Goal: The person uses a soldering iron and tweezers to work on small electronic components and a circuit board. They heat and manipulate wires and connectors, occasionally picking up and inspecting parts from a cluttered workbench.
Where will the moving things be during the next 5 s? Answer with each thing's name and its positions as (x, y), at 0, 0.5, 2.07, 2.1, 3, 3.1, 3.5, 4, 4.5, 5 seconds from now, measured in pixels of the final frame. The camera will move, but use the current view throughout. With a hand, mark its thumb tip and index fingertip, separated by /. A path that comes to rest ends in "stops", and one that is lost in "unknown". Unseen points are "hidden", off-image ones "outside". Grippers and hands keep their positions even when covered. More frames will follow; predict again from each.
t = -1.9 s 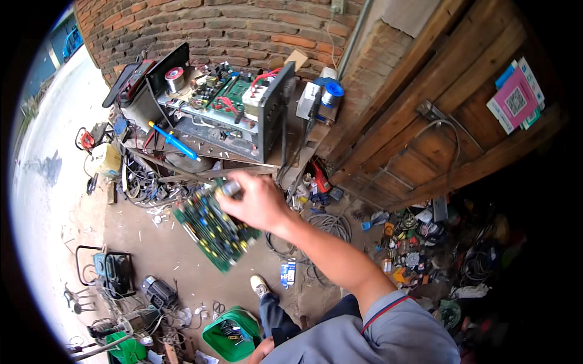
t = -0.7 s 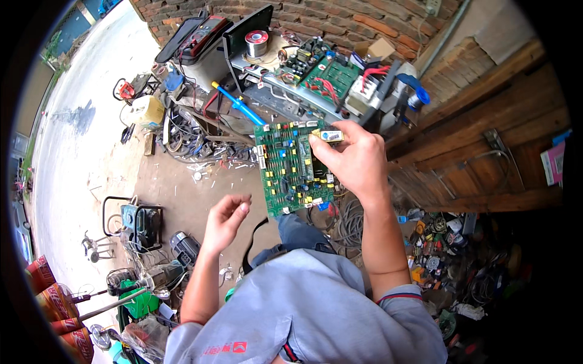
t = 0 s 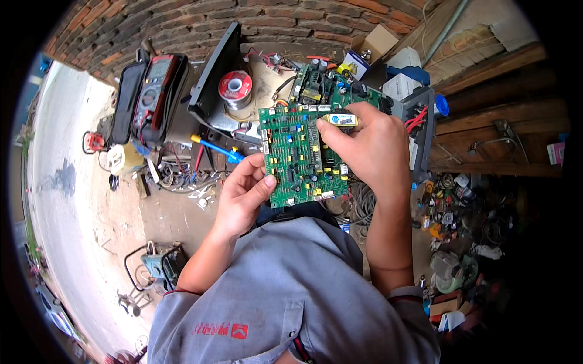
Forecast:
green circuit board: (305, 155) (295, 139) (338, 121) (336, 117) (327, 116) stops
black-handled soldering iron: (418, 118) (418, 118) (418, 118) (418, 118) (418, 118) (418, 118) (418, 118) (421, 113) (475, 164) (425, 204)
small black transistor: hidden hidden hidden hidden hidden hidden hidden (312, 185) (338, 192) (334, 211)
left hand: (272, 178)/(276, 155) (276, 150)/(272, 134) (290, 180)/(296, 171) (289, 187)/(294, 180) (293, 173)/(290, 168) (289, 172)/(288, 167) (279, 170)/(276, 163) (308, 188)/(306, 184) (333, 199)/(330, 189) (329, 218)/(326, 213)
right hand: (331, 125)/(350, 114) (321, 122)/(348, 126) (371, 110)/(391, 114) (372, 106)/(392, 112) (395, 95)/(405, 100) (444, 118)/(440, 117) (439, 150)/(435, 150) (421, 128)/(423, 112) (481, 208)/(481, 177) (451, 225)/(440, 198)

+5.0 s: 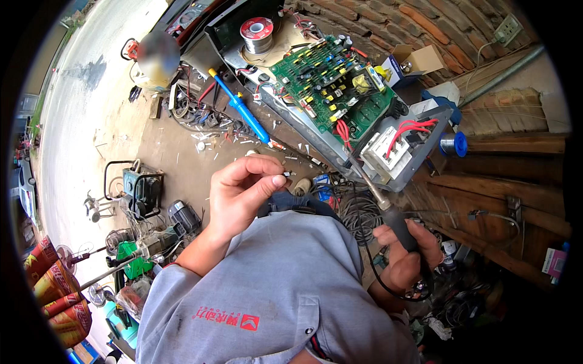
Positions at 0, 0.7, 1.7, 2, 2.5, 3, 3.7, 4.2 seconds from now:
black-handled soldering iron: (392, 217) (367, 235) (362, 240) (363, 241) (363, 243) (364, 242) (368, 243) (369, 241)
small black transistor: (287, 175) (293, 176) (290, 184) (293, 187) (294, 190) (295, 190) (300, 195) (300, 193)
left hand: (279, 180)/(277, 173) (283, 188)/(281, 179) (278, 182)/(280, 182) (281, 186)/(282, 183) (282, 188)/(283, 185) (285, 187)/(284, 186) (290, 187)/(292, 187) (290, 186)/(293, 186)
right hand: (412, 261)/(414, 222) (377, 260)/(387, 233) (375, 260)/(382, 235) (377, 261)/(382, 236) (378, 263)/(382, 238) stops

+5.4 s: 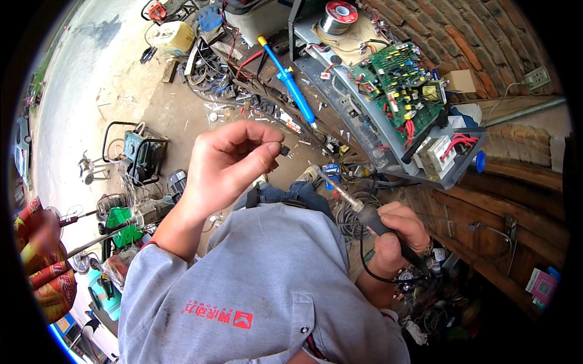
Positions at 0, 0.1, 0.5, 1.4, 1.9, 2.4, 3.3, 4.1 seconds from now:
black-handled soldering iron: (368, 216) (350, 219) (325, 212) (300, 224) (324, 216) (314, 224) (293, 226) (301, 229)
small black transistor: (284, 150) (268, 152) (232, 157) (240, 153) (244, 151) stops
left hand: (274, 149)/(278, 140) (258, 150)/(263, 141) (221, 157)/(227, 148) unknown
right hand: (383, 240)/(387, 215) (365, 244)/(370, 218) (333, 245)/(341, 219) (309, 251)/(323, 231) (335, 245)/(344, 224) (317, 250)/(333, 235) (296, 251)/(290, 248) (305, 255)/(301, 249)

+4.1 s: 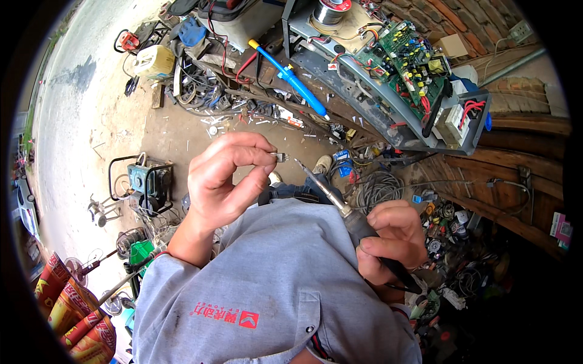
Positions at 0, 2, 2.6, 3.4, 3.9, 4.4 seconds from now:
small black transistor: (280, 157) (288, 165) (286, 165) (286, 170) stops
left hand: (264, 168)/(266, 160) (273, 174)/(276, 166) (271, 173)/(272, 168) (273, 176)/(275, 170) (277, 178)/(275, 171) (277, 177)/(277, 170)

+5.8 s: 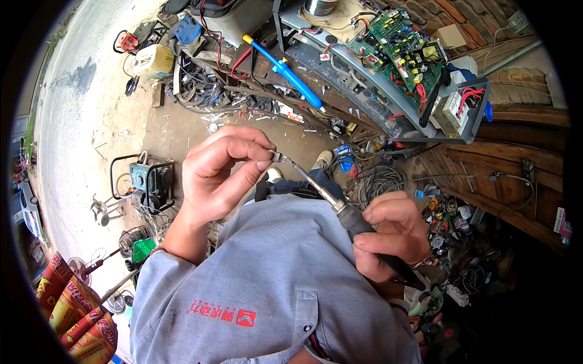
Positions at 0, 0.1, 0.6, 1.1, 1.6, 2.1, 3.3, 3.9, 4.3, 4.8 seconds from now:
black-handled soldering iron: (350, 217) (350, 218) (362, 213) (372, 215) (369, 217) (361, 219) (327, 181) (287, 167) (292, 237) (293, 242)
small black transistor: (276, 157) (276, 157) (271, 156) (276, 146) (279, 150) (280, 153) (188, 177) (184, 188) (210, 186) (211, 190)
right hand: (361, 242)/(359, 239) (361, 242)/(359, 239) (368, 236)/(373, 231) (376, 240)/(385, 231) (372, 241)/(385, 221) (367, 244)/(378, 218) (346, 202)/(342, 177) (303, 178)/(293, 154) (304, 264)/(309, 232) (303, 271)/(313, 238)

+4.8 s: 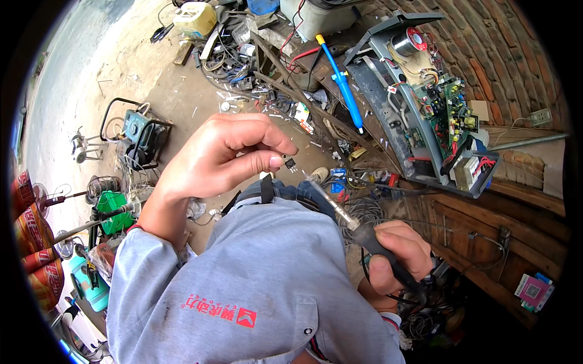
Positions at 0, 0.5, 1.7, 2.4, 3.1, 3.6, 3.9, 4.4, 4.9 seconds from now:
black-handled soldering iron: (364, 235) (363, 234) (358, 231) (361, 230) (365, 228) (387, 225) (392, 220) (383, 211) (365, 219)
small black transistor: (290, 163) (296, 164) (298, 164) (303, 161) (307, 158) (303, 140) (304, 132) (309, 131) (313, 137)
left hand: (279, 161)/(285, 153) (286, 163)/(290, 155) (292, 162)/(296, 153) unknown
right hand: (370, 263)/(383, 233) (368, 260)/(382, 232) (363, 253)/(375, 230) (365, 253)/(378, 229) (369, 250)/(381, 228) (390, 253)/(403, 226) (394, 247)/(407, 223) (374, 236)/(396, 216) (354, 236)/(377, 226)

